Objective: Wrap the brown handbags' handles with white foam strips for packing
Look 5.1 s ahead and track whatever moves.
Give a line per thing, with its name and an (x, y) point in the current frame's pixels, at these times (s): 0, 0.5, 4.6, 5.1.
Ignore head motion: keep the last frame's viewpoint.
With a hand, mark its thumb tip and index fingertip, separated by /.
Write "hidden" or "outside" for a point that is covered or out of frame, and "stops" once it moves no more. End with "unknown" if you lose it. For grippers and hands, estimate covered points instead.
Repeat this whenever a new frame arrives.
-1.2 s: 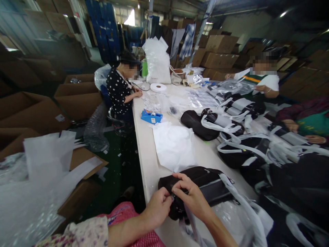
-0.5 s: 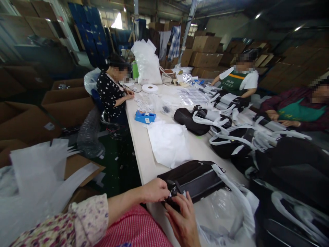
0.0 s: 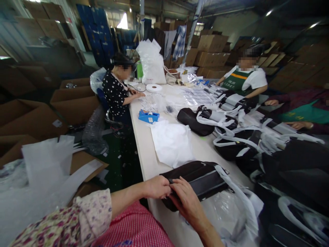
right hand: (171, 195)/(168, 188) (178, 200)/(174, 192) unknown

